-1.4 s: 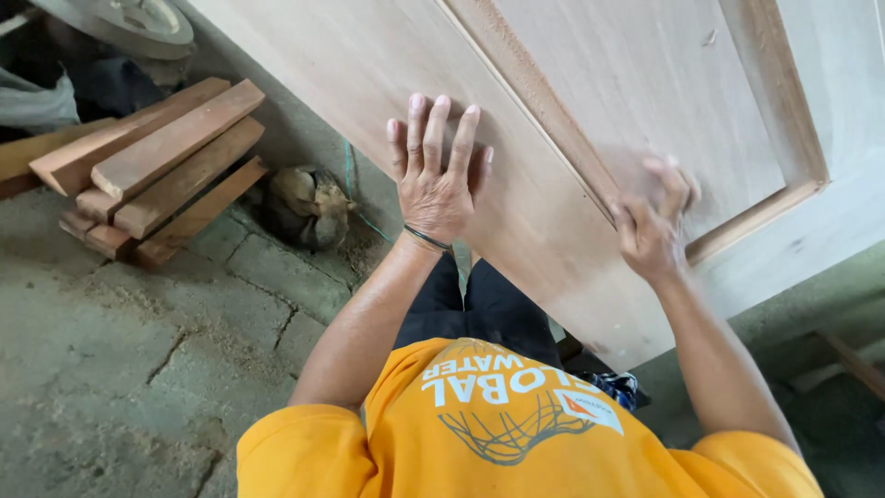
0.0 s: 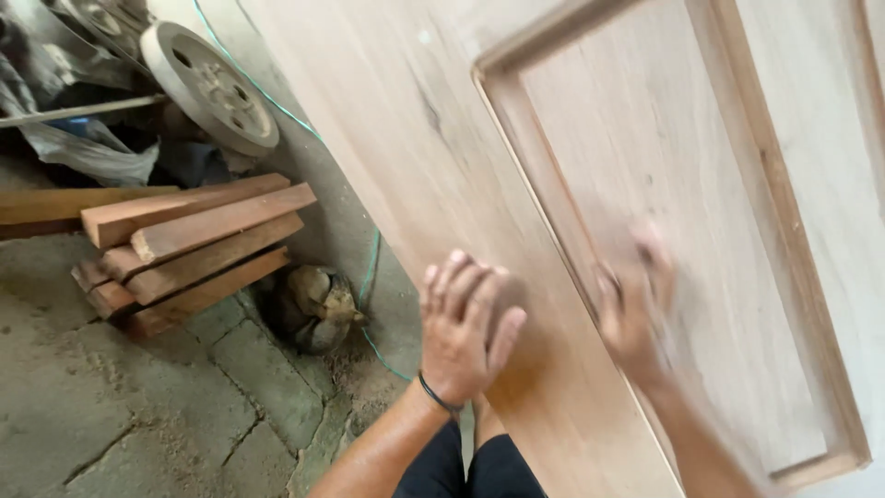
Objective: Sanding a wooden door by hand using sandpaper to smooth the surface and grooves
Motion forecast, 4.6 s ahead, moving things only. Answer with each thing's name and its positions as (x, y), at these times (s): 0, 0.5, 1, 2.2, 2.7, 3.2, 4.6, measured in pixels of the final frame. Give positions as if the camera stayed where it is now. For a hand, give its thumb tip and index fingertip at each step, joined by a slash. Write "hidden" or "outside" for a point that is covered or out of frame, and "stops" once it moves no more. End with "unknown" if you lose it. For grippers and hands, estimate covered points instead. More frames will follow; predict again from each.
small folded sandpaper piece: (611, 279) (499, 80) (489, 43) (549, 197) (619, 342) (639, 375) (571, 214)
left hand: (520, 315)/(502, 274) (481, 270)/(466, 237) (477, 268)/(463, 241) (488, 281)/(470, 251) (497, 275)/(476, 244) (498, 275)/(478, 247) (480, 265)/(464, 238)
right hand: (603, 277)/(607, 267) (491, 89)/(499, 86) (483, 47)/(491, 46) (546, 193)/(554, 208) (613, 333)/(618, 340) (629, 365)/(635, 364) (560, 208)/(570, 207)

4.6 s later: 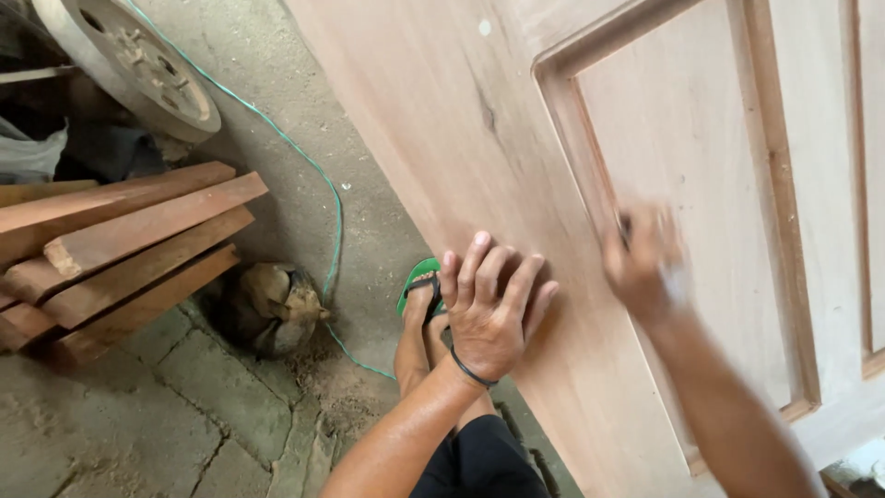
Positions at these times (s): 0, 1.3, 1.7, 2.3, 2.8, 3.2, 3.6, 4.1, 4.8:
small folded sandpaper piece: (624, 224) (707, 340) (690, 335) (706, 403) (745, 393) outside outside hidden hidden
left hand: (553, 284)/(537, 257) (707, 367)/(691, 343) (684, 342)/(691, 329) (696, 405)/(719, 403) (747, 392)/(751, 386) (846, 20)/outside unknown
right hand: (611, 219)/(622, 217) (707, 474)/(716, 481) (670, 477)/(678, 486) (661, 471)/(666, 478) (704, 463)/(708, 456) outside unknown

